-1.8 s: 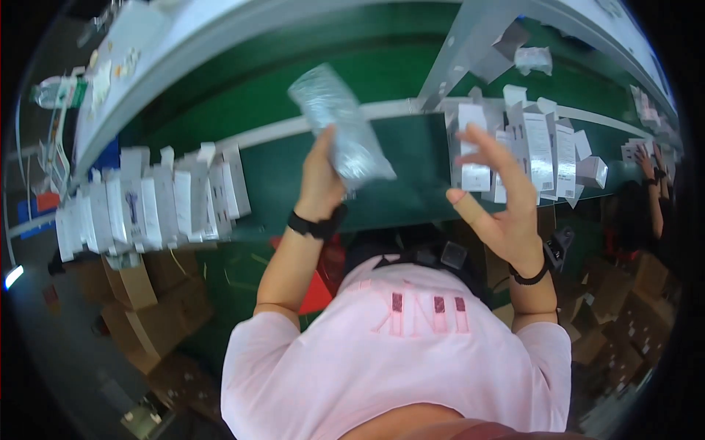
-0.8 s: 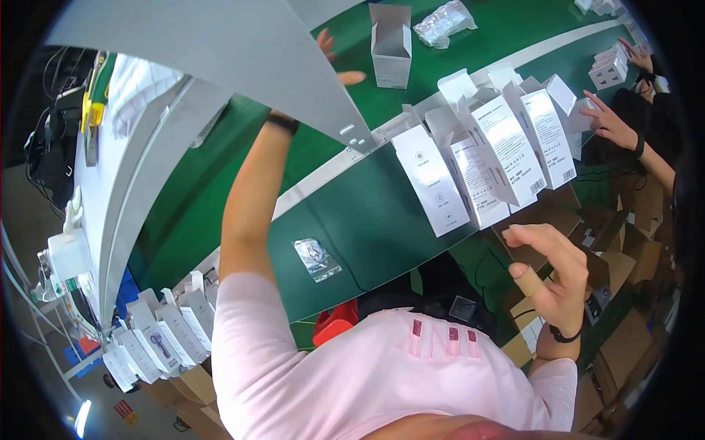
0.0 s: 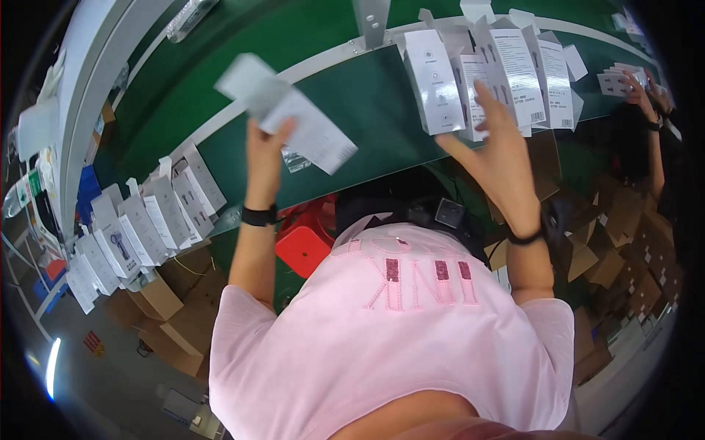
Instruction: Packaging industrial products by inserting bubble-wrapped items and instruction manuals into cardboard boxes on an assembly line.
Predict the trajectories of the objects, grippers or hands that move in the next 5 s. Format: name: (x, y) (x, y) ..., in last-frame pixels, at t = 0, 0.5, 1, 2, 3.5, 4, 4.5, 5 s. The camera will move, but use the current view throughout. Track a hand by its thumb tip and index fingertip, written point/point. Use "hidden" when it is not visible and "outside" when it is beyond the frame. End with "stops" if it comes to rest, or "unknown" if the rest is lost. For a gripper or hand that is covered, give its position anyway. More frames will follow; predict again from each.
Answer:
white product box: (303, 124) (348, 139) (354, 145) (345, 129) (345, 129) (345, 129) (350, 141) (340, 130)
white product box: (433, 81) (438, 96) (417, 110) (379, 115) (379, 115) hidden hidden hidden
white product box: (474, 93) hidden hidden (437, 94) (421, 99) stops
white product box: hidden hidden hidden (484, 97) (470, 116) (413, 112) (406, 116) (406, 116)
white product box: (515, 75) (515, 75) (515, 75) (515, 75) (540, 84) (535, 115) (553, 78) (553, 78)
white product box: hidden hidden hidden hidden hidden (461, 72) (461, 72) (458, 88)
left hand: (290, 114)/(277, 104) (356, 124)/(336, 115) (354, 125)/(342, 119) (323, 154)/(271, 142) (470, 135)/(451, 103) (425, 159)/(386, 109) (347, 147)/(326, 134) (320, 149)/(301, 139)
right hand: (452, 137)/(475, 87) (432, 126)/(467, 84) (409, 155)/(442, 103) (421, 106)/(465, 76) (527, 130)/(563, 110) (506, 144)/(551, 118) (433, 98)/(458, 80) (444, 80)/(473, 62)

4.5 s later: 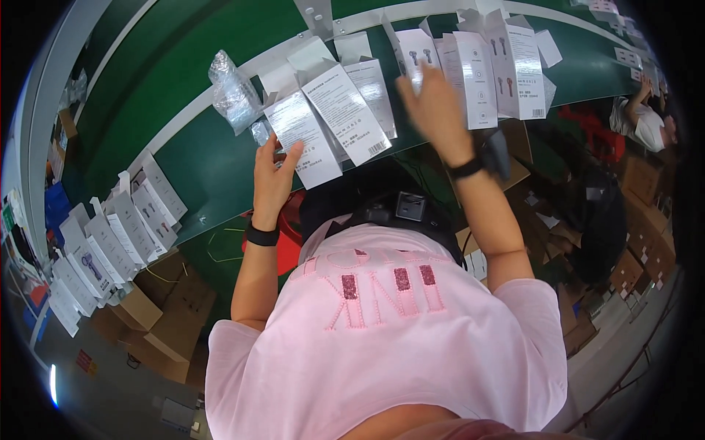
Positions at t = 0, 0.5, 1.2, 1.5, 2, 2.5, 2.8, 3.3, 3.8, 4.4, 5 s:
bubble-wrapped blue fan: (233, 92) (233, 92) (233, 92) (233, 92) (233, 92) (233, 92) (233, 92) (233, 92) (233, 92) (230, 78) (123, 260)
white product box: (303, 137) (291, 128) (291, 128) (291, 128) (291, 128) (291, 128) (291, 128) (291, 128) (290, 109) (309, 130) (309, 130)
white product box: (346, 113) (346, 113) (346, 113) (346, 113) (346, 113) (346, 113) (346, 113) (346, 113) (334, 123) (361, 114) hidden
white product box: (474, 79) (474, 79) (474, 79) (476, 92) (485, 97) (522, 115) (296, 210) (170, 198) stops
white product box: (416, 57) (416, 77) (353, 147) (317, 142) (316, 137) (316, 137) (316, 137) (316, 137) (374, 94) (405, 81) hidden
left hand: (299, 145)/(278, 132) (272, 149)/(253, 139) (392, 172)/(359, 118) (300, 136)/(294, 121) (286, 137)/(247, 113) (260, 161)/(224, 150) (235, 161)/(204, 162) (232, 175)/(194, 160) (337, 116)/(314, 108) (267, 89)/(224, 78) (197, 249)/(125, 206)
right hand: (390, 88)/(418, 68) (402, 68)/(436, 48) (409, 187)/(465, 107) (460, 134)/(491, 105) (448, 141)/(491, 114) (467, 157)/(484, 130) (375, 256)/(378, 152) (231, 214)/(233, 178) (360, 150)/(358, 102) (406, 106)/(436, 51) (130, 214)/(117, 202)

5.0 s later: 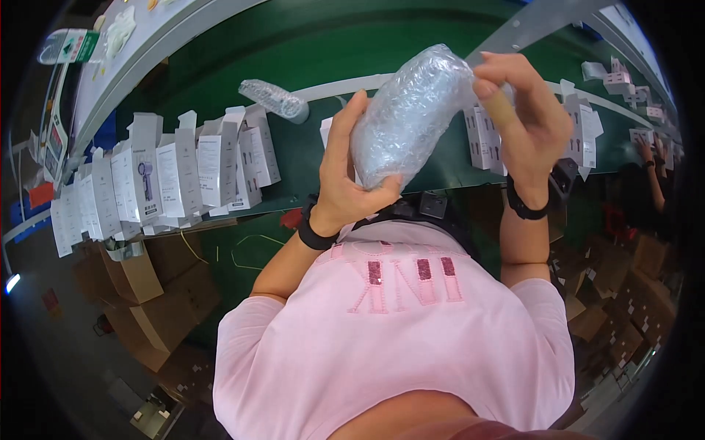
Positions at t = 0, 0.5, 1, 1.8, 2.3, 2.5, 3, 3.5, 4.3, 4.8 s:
bubble-wrapped blue fan: (408, 118) (368, 124) (432, 95) (402, 86) (347, 134) (385, 117) (369, 143) (346, 148) hidden hidden
white product box: (328, 132) (328, 132) (339, 155) (363, 167) (369, 181) (364, 164) (366, 192) (347, 153) (399, 173) (508, 261)
small clear accessory bag: (400, 142) (400, 142) (400, 142) (400, 142) (400, 142) (400, 142) (400, 142) (436, 148) hidden hidden
left hand: (394, 179)/(359, 97) (370, 202)/(358, 126) (352, 145)/(306, 138) (390, 192)/(353, 136) (397, 196)/(360, 140) (396, 179)/(355, 123) (365, 182)/(370, 149) (350, 192)/(332, 132) (397, 218)/(390, 158) (497, 268)/(524, 233)
right hand: (476, 87)/(480, 74) (417, 98)/(451, 39) (452, 58)/(449, 54) (500, 55)/(485, 31) (424, 94)/(418, 78) (398, 79)/(394, 66) (382, 155)/(371, 137) (428, 149)/(437, 141) (381, 224)/(410, 217) (527, 241)/(529, 204)

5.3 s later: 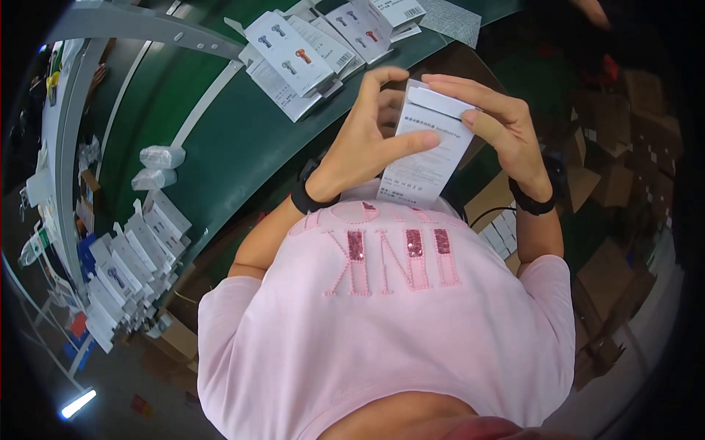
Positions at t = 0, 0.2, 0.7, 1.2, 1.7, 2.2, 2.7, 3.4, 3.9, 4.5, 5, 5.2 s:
bubble-wrapped blue fan: (162, 157) (162, 157) (162, 157) (162, 157) (162, 157) (162, 157) (171, 145) (133, 203) (233, 153) (171, 148) (152, 178) (166, 192)
white product box: (427, 148) (448, 132) (442, 92) outside outside hidden hidden hidden hidden hidden hidden hidden
white product box: (286, 53) (286, 53) (286, 53) (283, 54) (227, 152) (239, 179) (216, 184) (216, 175) (216, 168) (250, 201) (226, 208) (214, 207)
small clear accessory bag: hidden hidden hidden hidden hidden (198, 137) (198, 137) (198, 137) (198, 137) (198, 137) (198, 137) (214, 125)
left hand: (433, 141)/(404, 79) (460, 130)/(438, 64) (451, 76)/(431, 33) (311, 35)/(213, 51) (198, 151)/(213, 135) (223, 173)/(241, 157) (193, 180)/(197, 169) (164, 215)/(134, 207) (203, 193)/(188, 173) (204, 178)/(221, 171) (169, 193)/(188, 183) (160, 202)/(178, 195)
right hand: (469, 114)/(435, 88) (495, 109)/(460, 83) (473, 81)/(462, 48) outside outside (125, 170)/(108, 132) (176, 148)/(183, 136) (135, 209)/(121, 212) (218, 118)/(231, 107) (174, 102)/(168, 99) (137, 153)/(137, 145) (164, 199)/(166, 187)

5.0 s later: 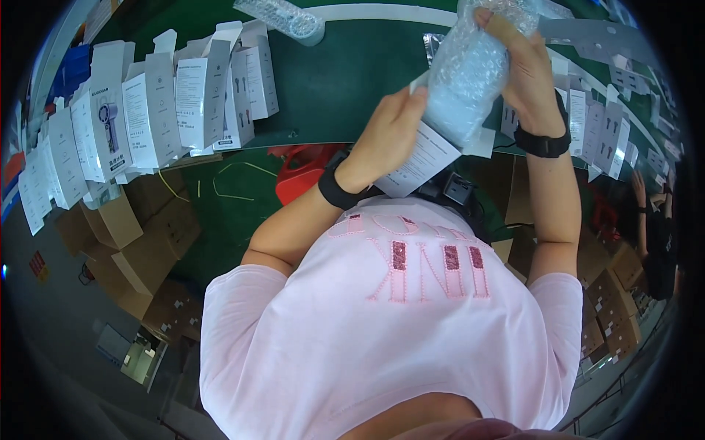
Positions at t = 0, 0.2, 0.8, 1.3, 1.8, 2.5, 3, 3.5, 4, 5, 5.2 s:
bubble-wrapped blue fan: (471, 71) (447, 96) (345, 74) (440, 108) (443, 124) hidden hidden hidden hidden hidden hidden
bubble-wrapped blue fan: hidden (544, 13) (544, 13) (544, 13) (544, 13) (544, 13) (544, 13) (544, 13) outside (564, 152) (511, 118)
white product box: (421, 156) (407, 141) (345, 117) (431, 156) (436, 164) (456, 171) (468, 169) (576, 190) (616, 153) (630, 164) (630, 164)
small clear accessory bag: (433, 47) (438, 50) (447, 54) (454, 95) hidden hidden hidden hidden hidden hidden hidden
left hand: (421, 89)/(430, 98) (394, 81)/(404, 95) (305, 66)/(327, 51) (408, 70)/(434, 82) (426, 162)/(424, 87) (463, 172)/(465, 88) (479, 168)/(491, 114) (497, 30)/outside outside (494, 172)/(493, 117) (468, 156)/(467, 123)
right hand: (481, 19)/(477, 7) (444, 105)/(430, 81) (456, 47)/(481, 44) (456, 92)/(449, 64) (523, 95)/(532, 34) (510, 154)/(486, 115) (507, 171)/(498, 138) (594, 216)/(621, 200) (616, 152)/(628, 154) (575, 154)/(596, 145) (532, 128)/(575, 70)

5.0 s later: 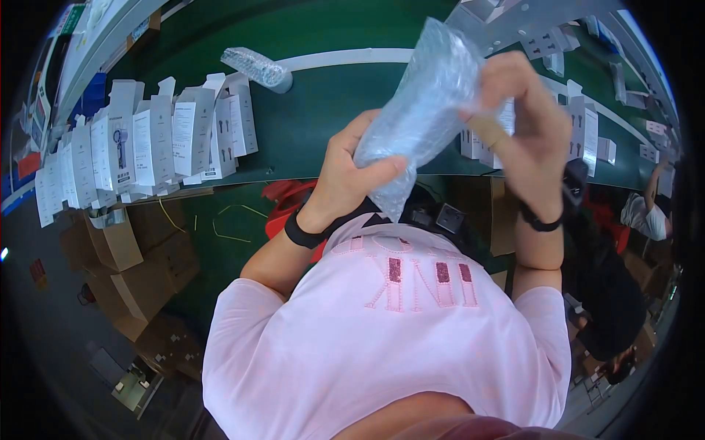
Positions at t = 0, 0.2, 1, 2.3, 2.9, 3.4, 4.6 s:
bubble-wrapped blue fan: (421, 112) (403, 115) (485, 182) (363, 114) (283, 122) hidden hidden
white product box: (468, 20) (468, 20) (397, 64) (397, 177) (333, 158) (387, 175) (413, 189)
small clear accessory bag: hidden hidden hidden (353, 77) (387, 89) hidden hidden
left hand: (401, 166)/(400, 121) (389, 162)/(394, 137) outside/(414, 9) (350, 116)/(377, 118) (257, 122)/(282, 107) (302, 107)/(353, 118) (395, 179)/(408, 134)
right hand: (467, 120)/(476, 98) (435, 118)/(480, 53) (477, 162)/(469, 150) (371, 107)/(366, 97) (378, 73)/(391, 64) (329, 132)/(327, 129) (441, 148)/(422, 123)

